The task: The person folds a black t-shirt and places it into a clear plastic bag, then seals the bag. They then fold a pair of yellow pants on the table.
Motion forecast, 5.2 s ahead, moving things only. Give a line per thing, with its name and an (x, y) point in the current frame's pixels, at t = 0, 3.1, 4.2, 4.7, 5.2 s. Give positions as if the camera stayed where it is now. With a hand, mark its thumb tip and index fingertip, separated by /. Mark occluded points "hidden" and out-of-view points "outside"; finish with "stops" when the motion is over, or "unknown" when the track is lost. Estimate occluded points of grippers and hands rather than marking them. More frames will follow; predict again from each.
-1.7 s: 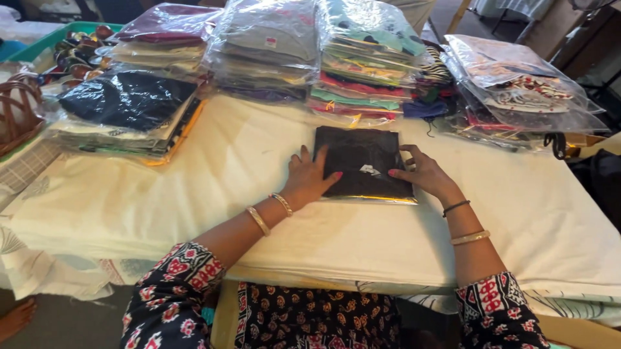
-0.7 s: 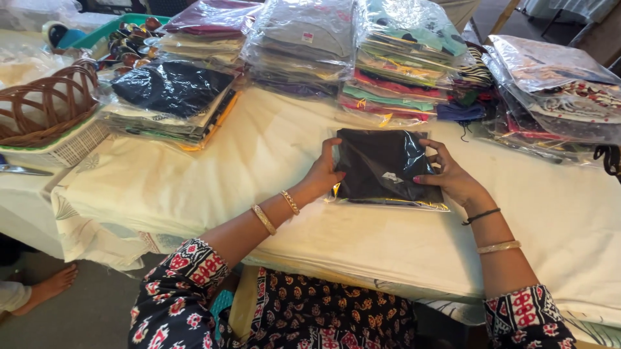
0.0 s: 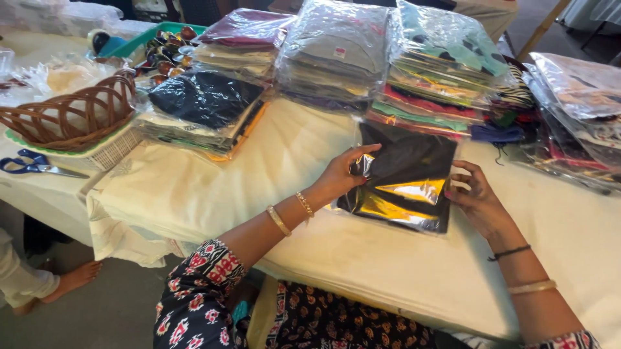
left hand: (364, 182)/(379, 146) (446, 154)/(473, 131) (399, 182)/(419, 165) (407, 179)/(425, 162) (388, 173)/(400, 164)
right hand: (448, 196)/(454, 163) (442, 180)/(440, 175) outside outside outside

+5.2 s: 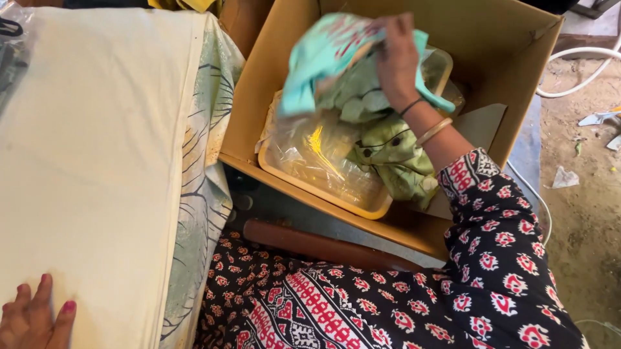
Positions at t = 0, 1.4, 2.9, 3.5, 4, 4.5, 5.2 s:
turquoise t-shirt with red lettering: (340, 53) (378, 64) hidden hidden hidden hidden hidden
left hand: (69, 314)/(53, 296) (75, 311)/(50, 286) outside outside outside outside outside
right hand: (381, 48)/(374, 30) (339, 131)/(334, 106) outside outside outside outside outside

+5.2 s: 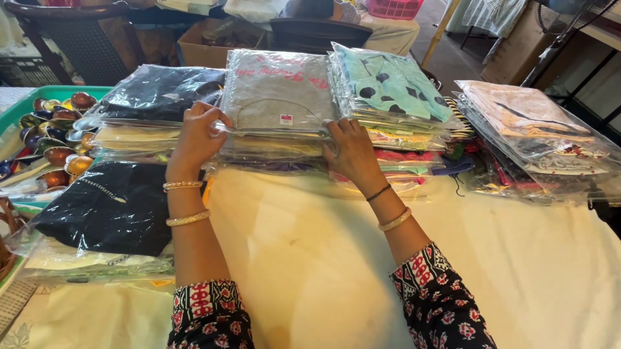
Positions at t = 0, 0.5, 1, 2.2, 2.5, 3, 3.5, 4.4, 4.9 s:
left hand: (222, 134)/(228, 122) (232, 137)/(225, 112) (224, 133)/(228, 103) (270, 153)/(270, 106) (258, 160)/(262, 104) (278, 145)/(265, 99) (270, 131)/(269, 99) (343, 169)/(341, 165) (349, 203)/(347, 183)
right hand: (328, 147)/(327, 126) (336, 149)/(327, 127) (340, 149)/(331, 142) (318, 152)/(330, 126) (321, 155)/(316, 124) (315, 159)/(321, 126) (331, 143)/(324, 123) (363, 204)/(362, 190) (371, 192)/(359, 181)

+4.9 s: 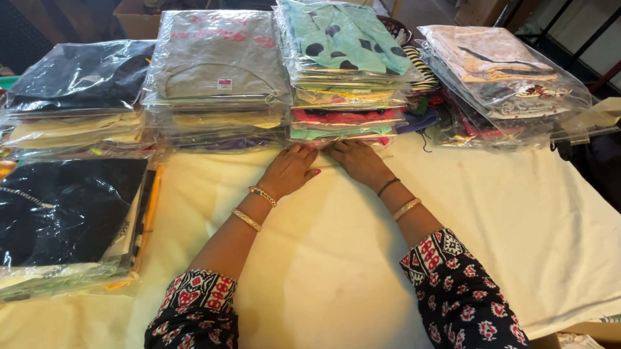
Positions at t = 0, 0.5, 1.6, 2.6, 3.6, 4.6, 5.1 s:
left hand: (318, 173)/(314, 152) (318, 174)/(313, 150) (267, 158)/(262, 147) (236, 161)/(209, 144) (160, 183)/(118, 152) (43, 190)/outside (43, 198)/outside
right hand: (340, 160)/(327, 149) (338, 158)/(325, 147) (323, 167)/(322, 147) stops

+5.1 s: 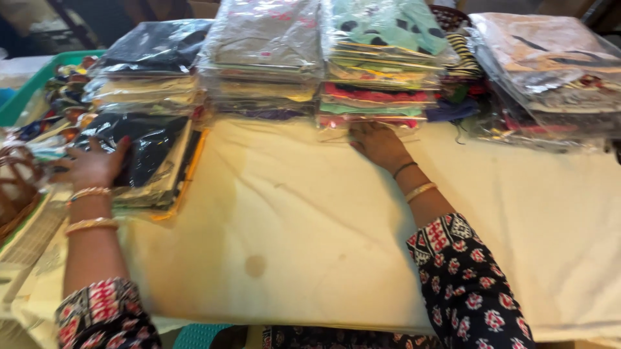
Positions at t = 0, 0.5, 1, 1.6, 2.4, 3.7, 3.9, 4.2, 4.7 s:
yellow pants: hidden hidden outside outside outside outside (523, 289) (336, 222) (368, 186)
left hand: (126, 139)/(92, 138) (225, 150)/(212, 132) (259, 263)/(271, 213) (298, 264)/(317, 232) (340, 278)/(357, 252) (485, 270)/(490, 209) (493, 244)/(495, 197) (388, 150)/(403, 139) (290, 121)/(319, 117)
right hand: (353, 143)/(352, 130) (374, 150)/(377, 146) (541, 209)/(551, 182) outside outside outside outside/(420, 325) (464, 297)/(488, 221) (442, 204)/(437, 189)

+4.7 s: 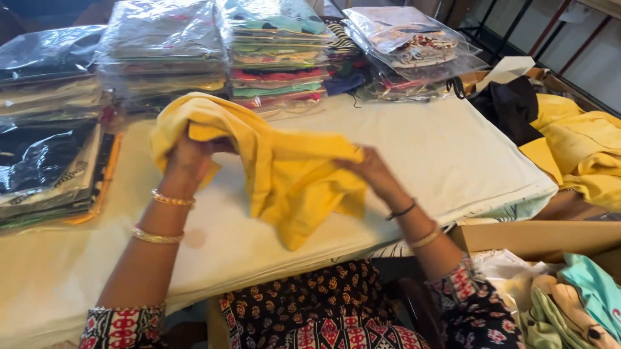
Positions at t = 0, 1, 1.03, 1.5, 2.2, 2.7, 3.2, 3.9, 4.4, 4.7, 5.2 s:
yellow pants: (277, 160) (316, 150) (316, 148) (345, 140) (255, 139) (271, 163) (266, 150) (257, 161) (260, 164) (260, 175) (256, 175)
left hand: (193, 112)/(221, 107) (270, 122)/(266, 112) (268, 108)/(264, 100) (411, 29)/(415, 40) (98, 43)/(108, 52) (211, 169)/(207, 148) (168, 192)/(164, 169) (334, 196)/(335, 165) (212, 103)/(213, 75) (70, 54)/(73, 48) (259, 209)/(259, 194)
right hand: (336, 163)/(332, 154) (395, 95)/(403, 94) (395, 95)/(402, 94) (363, 112)/(351, 88) (384, 150)/(372, 135) (353, 164)/(350, 153) (373, 154)/(368, 147) (355, 146)/(358, 145) (359, 147)/(360, 147) (369, 133)/(370, 128) (360, 154)/(370, 131)

